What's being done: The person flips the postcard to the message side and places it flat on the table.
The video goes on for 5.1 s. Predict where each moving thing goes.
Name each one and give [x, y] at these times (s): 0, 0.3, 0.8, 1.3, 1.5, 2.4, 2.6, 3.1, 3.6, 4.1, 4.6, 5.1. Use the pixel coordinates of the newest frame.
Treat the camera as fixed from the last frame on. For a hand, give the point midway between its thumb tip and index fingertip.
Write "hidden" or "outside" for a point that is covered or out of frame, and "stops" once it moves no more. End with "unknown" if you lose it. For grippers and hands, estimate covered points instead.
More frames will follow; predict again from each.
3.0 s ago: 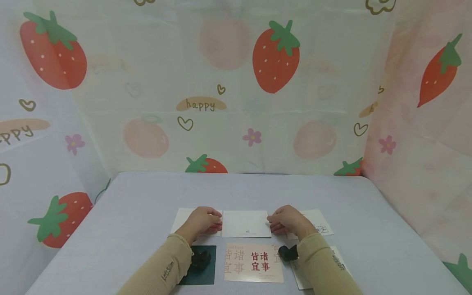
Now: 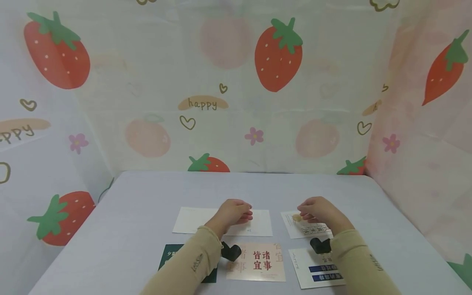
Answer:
postcard with gold sun and moon: [308, 224] [308, 224] [308, 224] [308, 224] [308, 223] [303, 223] [301, 223] [300, 223] stops
left hand: [247, 203] [250, 204] [260, 207] [263, 210] [264, 211] [271, 214] [271, 214] [272, 214] [271, 214] stops
right hand: [292, 205] [298, 205] [308, 206] [315, 208] [315, 209] [315, 209] [313, 209] [312, 209] [310, 209] [312, 213] stops

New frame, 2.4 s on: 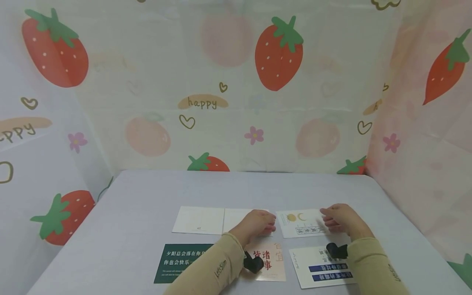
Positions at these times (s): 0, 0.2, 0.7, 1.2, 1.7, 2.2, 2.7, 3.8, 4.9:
postcard with gold sun and moon: [303, 223] [301, 223] [300, 223] [299, 221] [299, 221] [298, 221] [298, 220] [296, 216] [295, 212]

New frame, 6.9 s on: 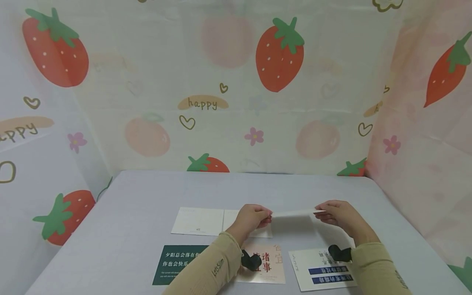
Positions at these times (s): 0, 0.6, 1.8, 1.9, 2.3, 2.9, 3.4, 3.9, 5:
postcard with gold sun and moon: [295, 212] [296, 214] [295, 215] [295, 215] [296, 217] [297, 220] [296, 220] [296, 221] [297, 224]
right hand: [309, 203] [307, 206] [308, 206] [308, 206] [309, 207] [309, 209] [309, 209] [310, 212] [312, 218]

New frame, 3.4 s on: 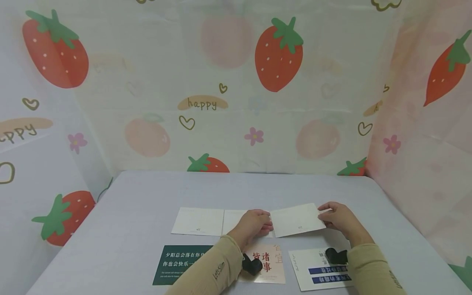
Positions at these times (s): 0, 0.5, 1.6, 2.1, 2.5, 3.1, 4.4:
left hand: [265, 212] [266, 212] [268, 211] [268, 211] [266, 209] [268, 210] [279, 238]
right hand: [310, 209] [310, 212] [312, 218] [311, 218] [312, 216] [319, 216] [338, 234]

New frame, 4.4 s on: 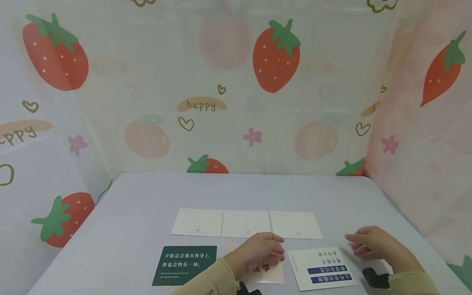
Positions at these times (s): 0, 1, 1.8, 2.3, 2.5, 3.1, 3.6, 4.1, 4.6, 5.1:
postcard with blue text stripes: [321, 268] [321, 268] [322, 267] [322, 264] [323, 264] [322, 261] [319, 255] [315, 248] [313, 245] [310, 240]
right hand: [337, 234] [332, 237] [328, 236] [330, 236] [330, 238] [330, 236] [329, 232] [326, 226] [322, 224] [319, 224]

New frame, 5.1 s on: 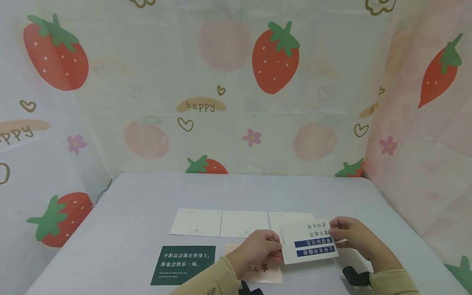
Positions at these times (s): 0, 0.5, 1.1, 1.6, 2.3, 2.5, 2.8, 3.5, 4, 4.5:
postcard with blue text stripes: [308, 241] [307, 239] [305, 232] [305, 230] [302, 233] stops
left hand: [276, 239] [276, 236] [275, 230] [273, 229] [271, 226] stops

